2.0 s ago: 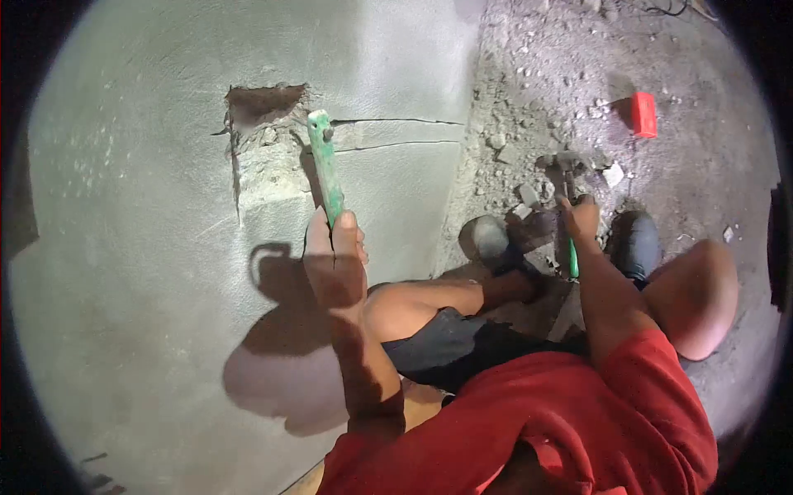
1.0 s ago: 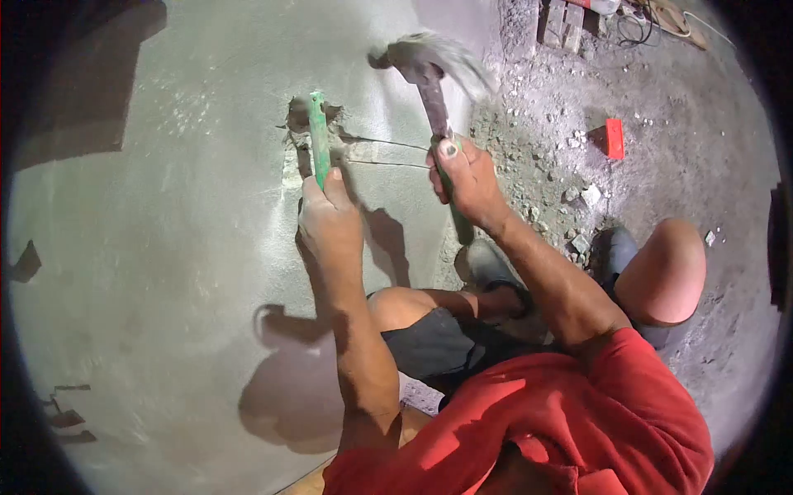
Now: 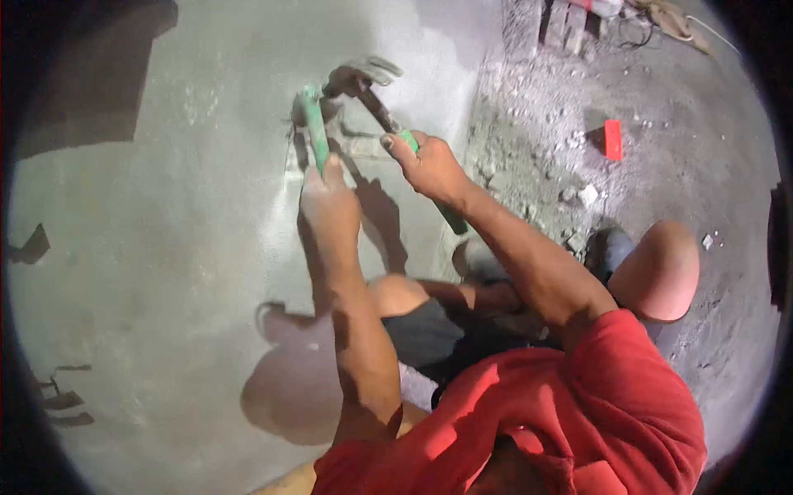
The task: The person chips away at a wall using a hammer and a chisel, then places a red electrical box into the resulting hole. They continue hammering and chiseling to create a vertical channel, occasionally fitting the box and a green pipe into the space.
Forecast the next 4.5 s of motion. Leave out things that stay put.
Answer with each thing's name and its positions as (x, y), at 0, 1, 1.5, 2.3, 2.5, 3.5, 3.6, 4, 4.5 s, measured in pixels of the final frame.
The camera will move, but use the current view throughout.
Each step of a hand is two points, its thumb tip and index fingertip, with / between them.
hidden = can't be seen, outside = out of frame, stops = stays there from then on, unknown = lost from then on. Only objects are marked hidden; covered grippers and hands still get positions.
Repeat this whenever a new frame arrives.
claw hammer with green handle: (389, 126) (375, 138) (402, 123) (433, 118) (431, 127) (482, 89) (427, 119) (460, 98) (447, 94)
chisel with green pipe handle: (318, 141) (313, 157) (310, 155) (322, 148) (318, 150) (324, 142) (324, 145) (356, 183) (319, 146)
left hand: (332, 155)/(334, 172) (323, 169)/(319, 181) (321, 172)/(319, 184) (330, 166)/(323, 181) (328, 169)/(323, 182) (334, 155)/(336, 166) (335, 155)/(336, 166) (366, 191)/(366, 209) (329, 156)/(340, 173)
right hand: (387, 141)/(400, 152) (372, 148)/(380, 171) (391, 142)/(392, 159) (424, 126)/(424, 156) (402, 151)/(406, 169) (416, 109)/(412, 141) (396, 140)/(402, 158) (439, 108)/(442, 141) (414, 126)/(415, 142)

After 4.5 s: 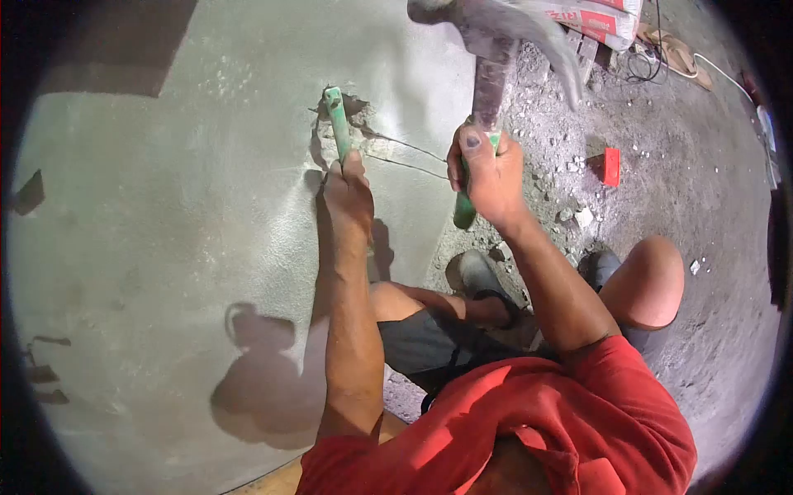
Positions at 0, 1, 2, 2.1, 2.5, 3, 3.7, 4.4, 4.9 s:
claw hammer with green handle: (486, 105) (467, 108) (402, 136) (413, 134) (458, 126) (435, 124) (382, 138) (484, 104) (484, 103)
chisel with green pipe handle: (342, 141) (343, 141) (354, 148) (363, 151) (348, 145) (344, 146) (366, 152) (354, 141) (341, 144)
left hand: (351, 152)/(359, 171) (352, 153)/(355, 172) (362, 153)/(368, 168) (373, 164)/(373, 179) (355, 155)/(349, 171) (349, 156)/(353, 168) (365, 152)/(361, 166) (364, 154)/(360, 167) (348, 152)/(350, 165)
right hand: (454, 130)/(448, 146) (434, 142)/(443, 152) (402, 154)/(422, 148) (408, 156)/(429, 155) (439, 144)/(445, 154) (418, 140)/(427, 148) (396, 146)/(415, 142) (466, 113)/(466, 138) (460, 117)/(457, 140)

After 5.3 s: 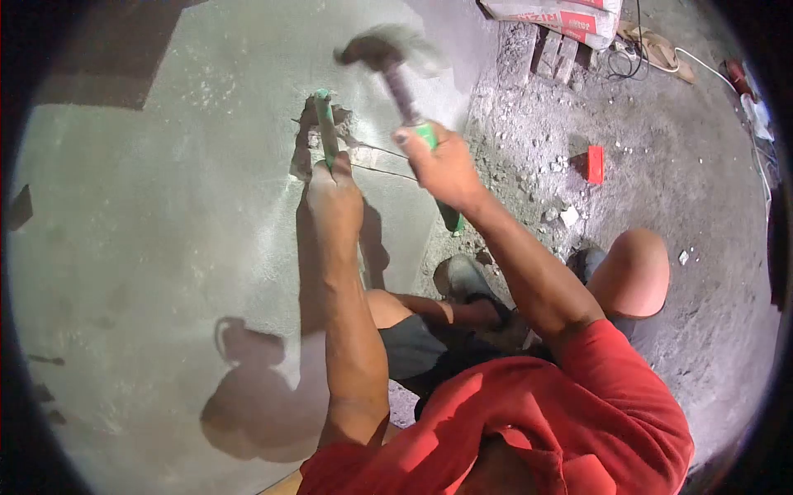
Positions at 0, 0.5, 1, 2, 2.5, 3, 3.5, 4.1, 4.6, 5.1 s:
claw hammer with green handle: (411, 116) (460, 77) (462, 109) (474, 116) (470, 118) (454, 129) (418, 155) (382, 163) (428, 207) (441, 220)
chisel with green pipe handle: (331, 148) (331, 146) (396, 203) (341, 171) (347, 191) (351, 212) (345, 221) (336, 233) (336, 245) (339, 237)
left hand: (340, 153)/(338, 165) (339, 155)/(341, 171) (397, 211)/(393, 219) (368, 183)/(372, 198) (359, 196)/(359, 209) (356, 193)/(358, 204) (350, 202)/(354, 215) (333, 215)/(348, 223) (344, 227)/(346, 237) (350, 213)/(350, 225)
right hand: (398, 130)/(406, 140) (407, 107)/(408, 123) (442, 119)/(446, 145) (459, 126)/(462, 160) (464, 124)/(459, 159) (452, 129)/(444, 165) (419, 159)/(414, 196) (377, 183)/(392, 190) (429, 184)/(410, 221) (447, 202)/(421, 232)

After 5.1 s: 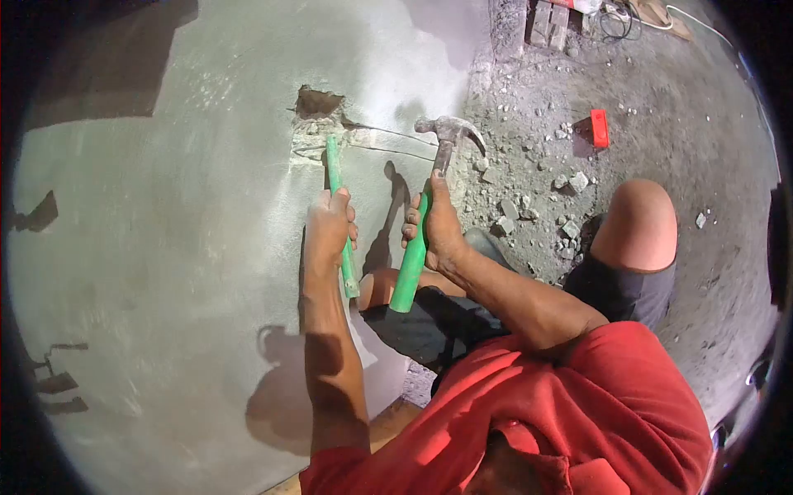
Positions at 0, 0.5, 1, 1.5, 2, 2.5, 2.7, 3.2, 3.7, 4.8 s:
claw hammer with green handle: (435, 186) (437, 173) (395, 181) (429, 170) (388, 183) (408, 173) (423, 143) (418, 132) (398, 150) (405, 134)
chisel with green pipe handle: (339, 210) (345, 209) (345, 210) (347, 211) (348, 214) (342, 206) (346, 193) (355, 185) stops
left hand: (348, 187)/(350, 199) (350, 184)/(354, 194) (351, 185)/(354, 196) (352, 184)/(354, 197) (351, 186)/(354, 199) (345, 181)/(350, 191) (350, 168)/(356, 177) (349, 151)/(357, 158) (351, 151)/(358, 158) (333, 147)/(350, 151)
right hand: (438, 168)/(417, 199) (443, 154)/(420, 186) (393, 157)/(384, 197) (414, 155)/(396, 191) (383, 169)/(379, 204) (403, 161)/(402, 198) (418, 135)/(417, 173) (411, 117)/(407, 157) (391, 131)/(397, 167) (398, 114)/(399, 152)

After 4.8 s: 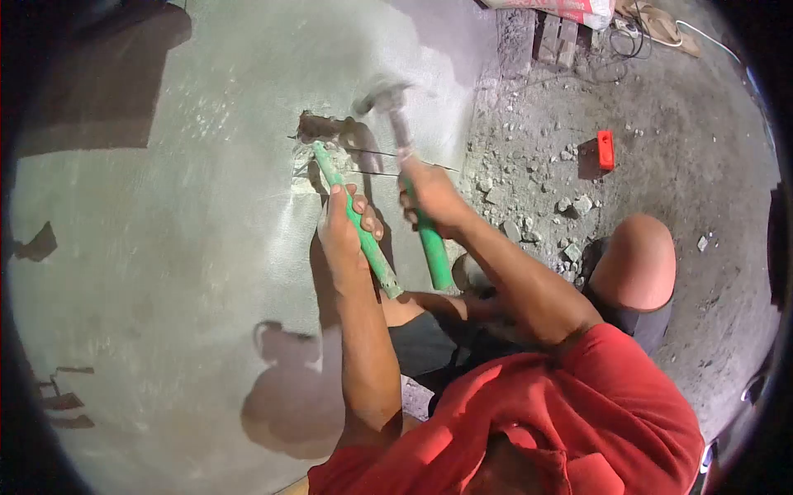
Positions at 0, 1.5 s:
claw hammer with green handle: (410, 168) (437, 155)
chisel with green pipe handle: (354, 218) (341, 235)
left hand: (335, 181)/(353, 184) (344, 221)/(358, 238)
right hand: (403, 147)/(403, 186) (430, 157)/(432, 192)

